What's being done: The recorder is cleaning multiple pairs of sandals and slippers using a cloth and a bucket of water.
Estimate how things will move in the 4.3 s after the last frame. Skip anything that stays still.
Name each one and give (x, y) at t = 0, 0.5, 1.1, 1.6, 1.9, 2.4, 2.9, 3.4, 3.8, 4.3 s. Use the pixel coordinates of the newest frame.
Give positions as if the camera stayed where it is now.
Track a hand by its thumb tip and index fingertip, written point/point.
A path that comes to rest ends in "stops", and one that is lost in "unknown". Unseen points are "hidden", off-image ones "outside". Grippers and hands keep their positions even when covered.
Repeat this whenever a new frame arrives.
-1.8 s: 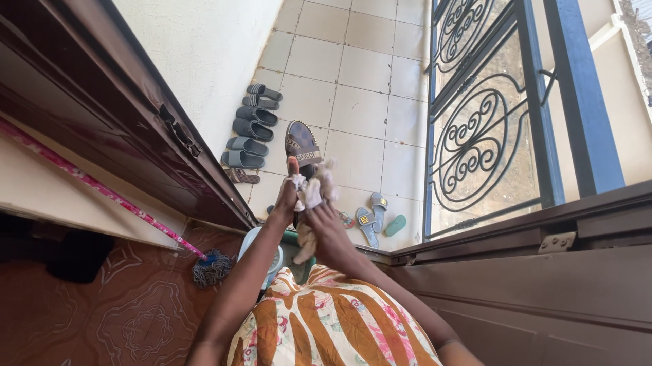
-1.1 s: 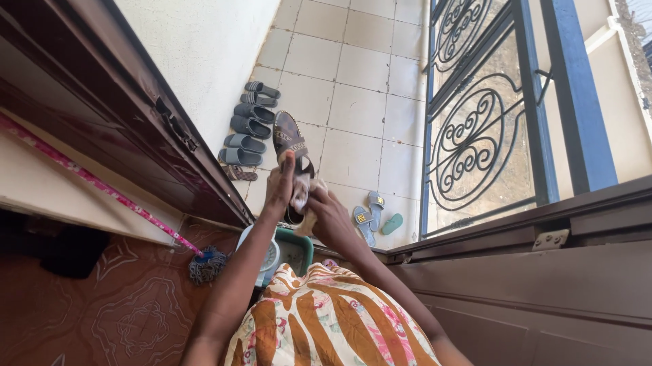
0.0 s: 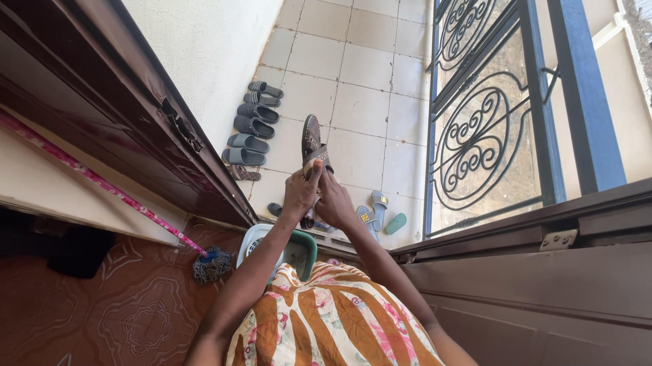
brown checkered cross-strap sandal: (313, 163) (319, 169) (297, 160) (325, 185) (336, 184) (335, 186) (328, 173) (311, 158) (281, 150) (313, 162)
off-white cleaning cloth: (322, 193) (322, 198) (338, 214) (333, 144) (343, 135) (341, 148) (373, 137) (336, 176) (351, 191) (360, 180)
left hand: (320, 163)/(316, 178) (314, 163)/(318, 190) (302, 151)/(311, 162) (337, 193)/(331, 188) (343, 209)/(336, 203) (338, 196)/(334, 189) (318, 159)/(352, 174) (302, 139)/(327, 155) (293, 130)/(301, 144) (319, 144)/(326, 158)
right hand: (320, 199)/(318, 165) (328, 190)/(320, 170) (340, 203)/(337, 191) (318, 154)/(314, 130) (354, 128)/(355, 120) (337, 145)/(339, 137) (383, 113)/(374, 115) (331, 172)/(338, 171) (331, 185)/(342, 179) (364, 166)/(363, 160)

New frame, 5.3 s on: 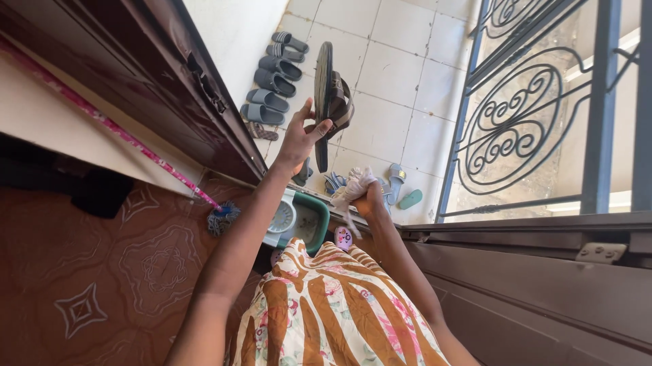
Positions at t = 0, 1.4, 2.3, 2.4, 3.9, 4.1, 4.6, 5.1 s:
brown checkered cross-strap sandal: (329, 105) (300, 190) (284, 246) (283, 247) (301, 231) (304, 221) (327, 196) (357, 174)
off-white cleaning cloth: (356, 188) (319, 236) (321, 241) (322, 241) hidden hidden hidden (311, 229)
left hand: (328, 123)/(311, 101) (296, 197)/(299, 192) (279, 250)/(288, 244) (277, 250)/(288, 244) (297, 239)/(300, 238) (299, 230)/(304, 228) (306, 204)/(308, 203) (325, 175)/(326, 175)
right hand: (361, 177)/(358, 174) (322, 225)/(325, 220) (323, 250)/(325, 242) (321, 251)/(325, 243) (301, 264)/(313, 248) (302, 253)/(318, 238) (318, 224)/(338, 216) (352, 202)/(369, 193)

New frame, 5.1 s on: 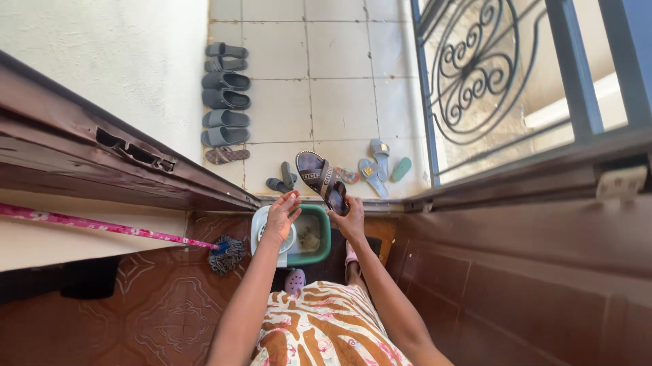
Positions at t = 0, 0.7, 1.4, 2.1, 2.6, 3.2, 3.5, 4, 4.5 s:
brown checkered cross-strap sandal: (323, 182) (361, 114) (276, 76) (208, 69) (212, 109) (209, 145) (212, 157) (213, 160) (220, 166)
brown checkered cross-strap sandal: (227, 156) (227, 156) (227, 156) (227, 156) (227, 156) (227, 156) (227, 156) (208, 149) (202, 158)
left hand: (292, 194)/(293, 193) (279, 154)/(281, 152) (233, 151)/(237, 149) (221, 138)/(222, 141) (225, 145)/(226, 148) (233, 151)/(231, 152) (231, 150)/(229, 152) (228, 155)/(226, 158) (231, 157)/(232, 162)
right hand: (327, 212)/(342, 196) (363, 159)/(378, 145) (305, 129)/(318, 113) (253, 109)/(255, 95) (250, 132)/(249, 119) (240, 159)/(236, 148) (241, 169)/(237, 160) (233, 155)/(222, 146) (246, 174)/(236, 163)

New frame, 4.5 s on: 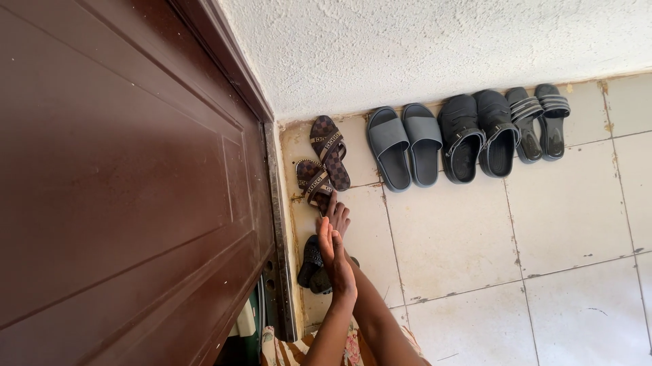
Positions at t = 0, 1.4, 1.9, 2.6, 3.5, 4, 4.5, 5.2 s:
brown checkered cross-strap sandal: (317, 188) (357, 159) stops
off-white cleaning cloth: (215, 347) (215, 347) (215, 347) (215, 347) (215, 347) (215, 347) (215, 347) (237, 335)
left hand: (332, 232)/(325, 218) (341, 240)/(331, 226) (314, 325)/(303, 300) outside/(353, 339) unknown
right hand: (319, 212)/(336, 191) (323, 190)/(325, 168) (373, 251)/(388, 230) (556, 338)/(589, 320) outside outside outside (217, 326)/(227, 321)

